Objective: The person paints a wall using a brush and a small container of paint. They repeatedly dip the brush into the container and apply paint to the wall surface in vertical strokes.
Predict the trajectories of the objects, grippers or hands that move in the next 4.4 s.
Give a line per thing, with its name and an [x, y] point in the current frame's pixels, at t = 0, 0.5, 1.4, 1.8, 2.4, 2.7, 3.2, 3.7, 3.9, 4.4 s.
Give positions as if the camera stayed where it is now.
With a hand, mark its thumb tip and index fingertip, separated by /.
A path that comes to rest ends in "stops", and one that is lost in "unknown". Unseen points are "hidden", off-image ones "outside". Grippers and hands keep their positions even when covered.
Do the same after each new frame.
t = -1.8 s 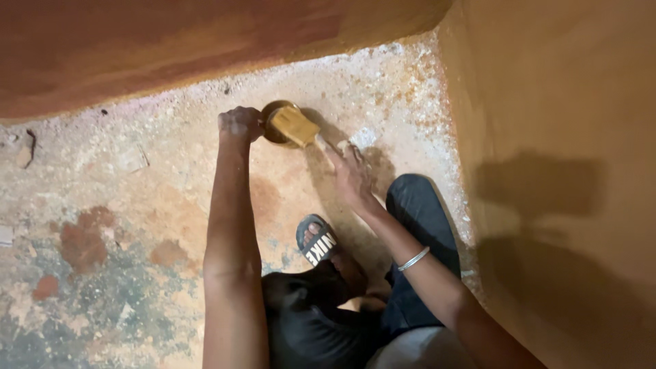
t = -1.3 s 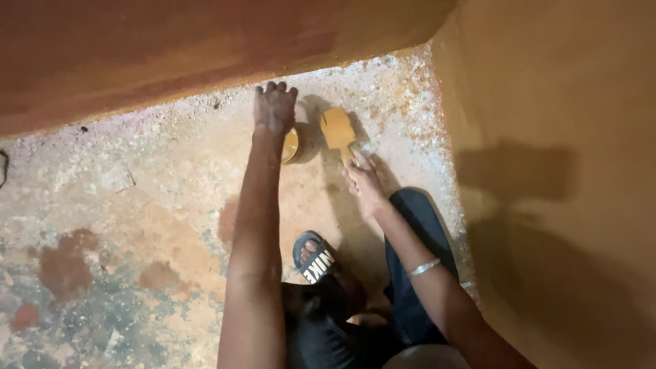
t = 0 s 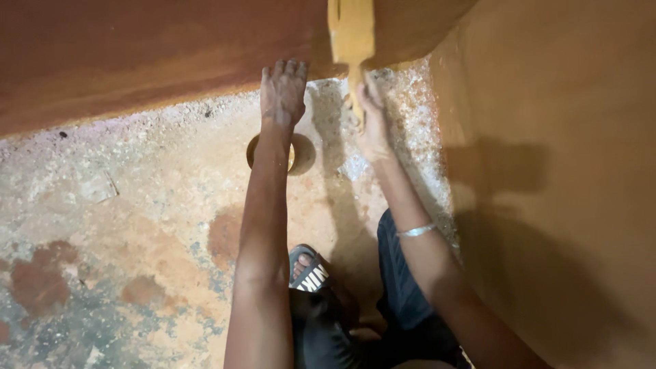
wide paintbrush coated in yellow paint: [354, 53] [332, 91] [328, 102] [356, 52] [339, 95] [371, 50] [332, 112] [369, 47] [346, 63] [337, 70]
left hand: [293, 94]/[303, 63] [263, 79]/[296, 21] [275, 78]/[292, 36] [268, 74]/[290, 34] [269, 74]/[296, 32] [265, 65]/[289, 16] [270, 68]/[297, 16] [271, 66]/[299, 15] [259, 76]/[303, 20] [262, 77]/[301, 20]
right hand: [361, 86]/[359, 66] [336, 108]/[334, 102] [333, 115]/[331, 111] [369, 91]/[366, 67] [346, 112]/[341, 107] [386, 92]/[380, 68] [341, 126]/[341, 129] [382, 92]/[373, 72] [356, 99]/[353, 81] [348, 94]/[335, 89]

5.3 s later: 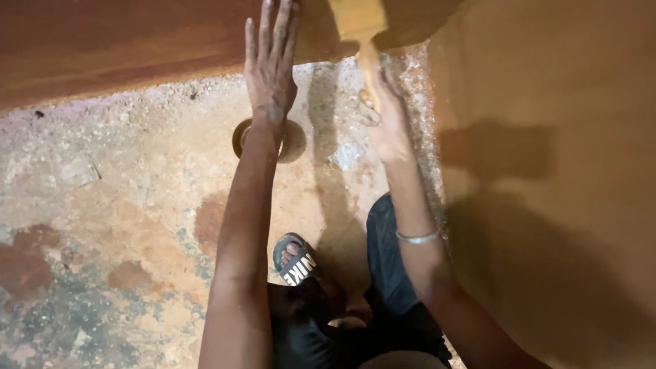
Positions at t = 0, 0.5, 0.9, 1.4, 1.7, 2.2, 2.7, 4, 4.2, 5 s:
wide paintbrush coated in yellow paint: [364, 39] [342, 82] [360, 37] [331, 83] [329, 67] [343, 56] [357, 34] [342, 92] [336, 80] [329, 87]
left hand: [267, 62]/[294, 2] [275, 63]/[303, 7] [274, 68]/[292, 14] [270, 68]/[292, 12] [269, 70]/[290, 13] [272, 68]/[293, 17] [270, 64]/[290, 21] [282, 68]/[307, 16] [270, 66]/[306, 17] [275, 62]/[302, 16]
right hand: [379, 75]/[372, 61] [348, 99]/[344, 91] [374, 75]/[371, 54] [335, 106]/[335, 99] [338, 83]/[334, 75] [349, 88]/[348, 72] [367, 81]/[364, 60] [347, 105]/[346, 115] [340, 93]/[342, 100] [334, 98]/[332, 89]

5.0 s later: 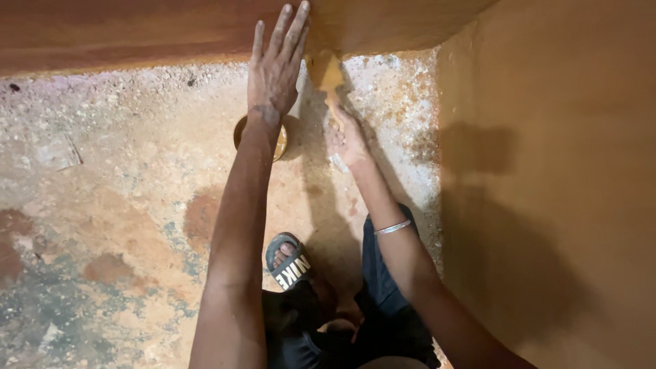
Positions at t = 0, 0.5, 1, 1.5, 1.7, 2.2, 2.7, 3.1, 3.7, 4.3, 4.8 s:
wide paintbrush coated in yellow paint: [331, 88] [352, 47] [347, 50] [333, 86] [333, 83] [343, 49] [364, 43] [353, 68] [414, 37] [345, 56] [342, 71]
left hand: [276, 59]/[307, 13] [277, 63]/[300, 22] [272, 64]/[300, 22] [278, 64]/[295, 24] [276, 61]/[296, 20] [274, 60]/[293, 2] [270, 58]/[300, 6] [286, 59]/[312, 9] [285, 62]/[313, 10] [275, 65]/[307, 12] [276, 59]/[304, 10]
right hand: [336, 100]/[334, 90] [357, 86]/[356, 67] [353, 87]/[346, 78] [337, 106]/[336, 111] [337, 102]/[331, 98] [346, 87]/[344, 71] [369, 89]/[368, 70] [361, 98]/[357, 87] [418, 79]/[408, 59] [355, 92]/[351, 81] [349, 99]/[347, 93]

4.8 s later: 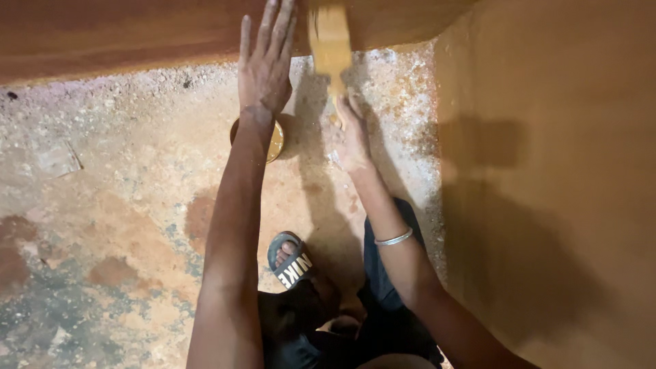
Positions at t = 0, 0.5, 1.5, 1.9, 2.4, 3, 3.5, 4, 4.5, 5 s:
wide paintbrush coated in yellow paint: [334, 69] [371, 35] [386, 28] [344, 76] [361, 44] [388, 41] [352, 88] [370, 34] [338, 63] [341, 58]
left hand: [267, 58]/[293, 9] [274, 58]/[292, 6] [272, 63]/[300, 13] [278, 64]/[309, 12] [279, 59]/[314, 5] [287, 57]/[316, 2] [291, 60]/[315, 5] [282, 60]/[301, 6] [288, 63]/[297, 9] [286, 62]/[300, 3]
right hand: [342, 97]/[341, 91] [379, 87]/[377, 60] [389, 76]/[390, 54] [350, 94]/[347, 86] [370, 84]/[369, 69] [397, 88]/[393, 67] [356, 98]/[351, 101] [376, 80]/[379, 53] [351, 90]/[342, 82] [350, 91]/[341, 80]

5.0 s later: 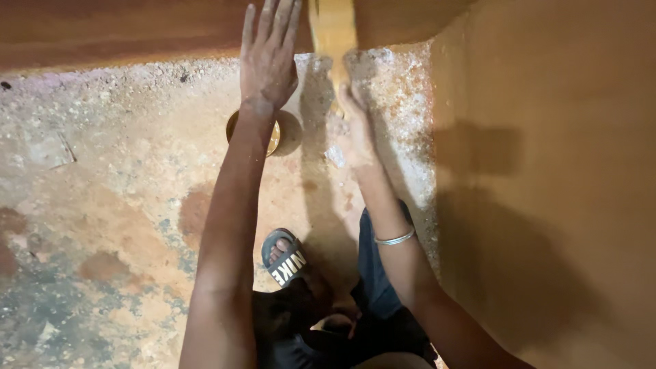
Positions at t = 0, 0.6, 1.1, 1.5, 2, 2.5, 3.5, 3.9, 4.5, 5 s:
wide paintbrush coated in yellow paint: [336, 53] [385, 28] [320, 101] [270, 124] [253, 130] [280, 151] [283, 143] [298, 151] [287, 147] [274, 152]
left hand: [279, 56]/outside [282, 59]/outside [255, 85]/[262, 64] [233, 118]/[226, 102] [237, 127]/[223, 111] [239, 118]/[228, 98] [237, 124]/[218, 99] [236, 124]/[215, 98] [233, 125]/[210, 98] [230, 121]/[207, 94]
right hand: [345, 88]/[335, 76] [384, 83]/[383, 60] [330, 125]/[331, 120] [305, 134]/[296, 122] [277, 137]/[271, 130] [311, 173]/[296, 159] [306, 152]/[304, 142] [328, 165]/[327, 152] [317, 171]/[319, 158] [304, 178]/[309, 172]

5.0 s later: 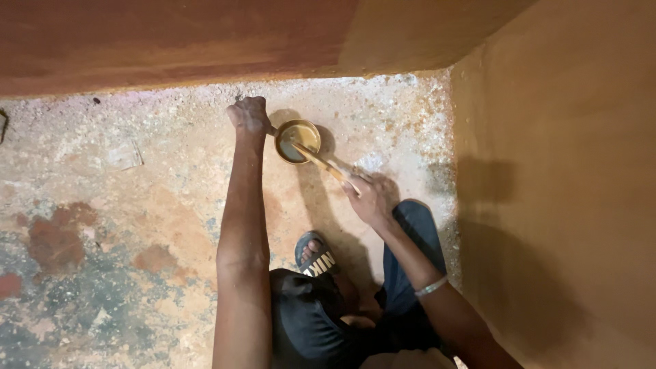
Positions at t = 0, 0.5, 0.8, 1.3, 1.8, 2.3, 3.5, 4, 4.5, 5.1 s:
wide paintbrush coated in yellow paint: [319, 162] [319, 147] [329, 159] [399, 32] [386, 52] [397, 51] [400, 6] [406, 14] [411, 19] [407, 11]
left hand: [277, 135]/[258, 112] [277, 136]/[259, 111] [270, 125]/[262, 108] outside [325, 9]/outside [334, 21]/outside [336, 27]/outside [341, 28]/outside [342, 14]/outside [346, 10]/outside
right hand: [345, 185]/[348, 180] [342, 174]/[347, 153] [350, 188]/[355, 169] [403, 91]/[395, 78] [395, 97]/[383, 87] [405, 92]/[391, 90] [403, 57]/[385, 63] [408, 65]/[389, 69] [416, 68]/[395, 74] [409, 61]/[390, 67]

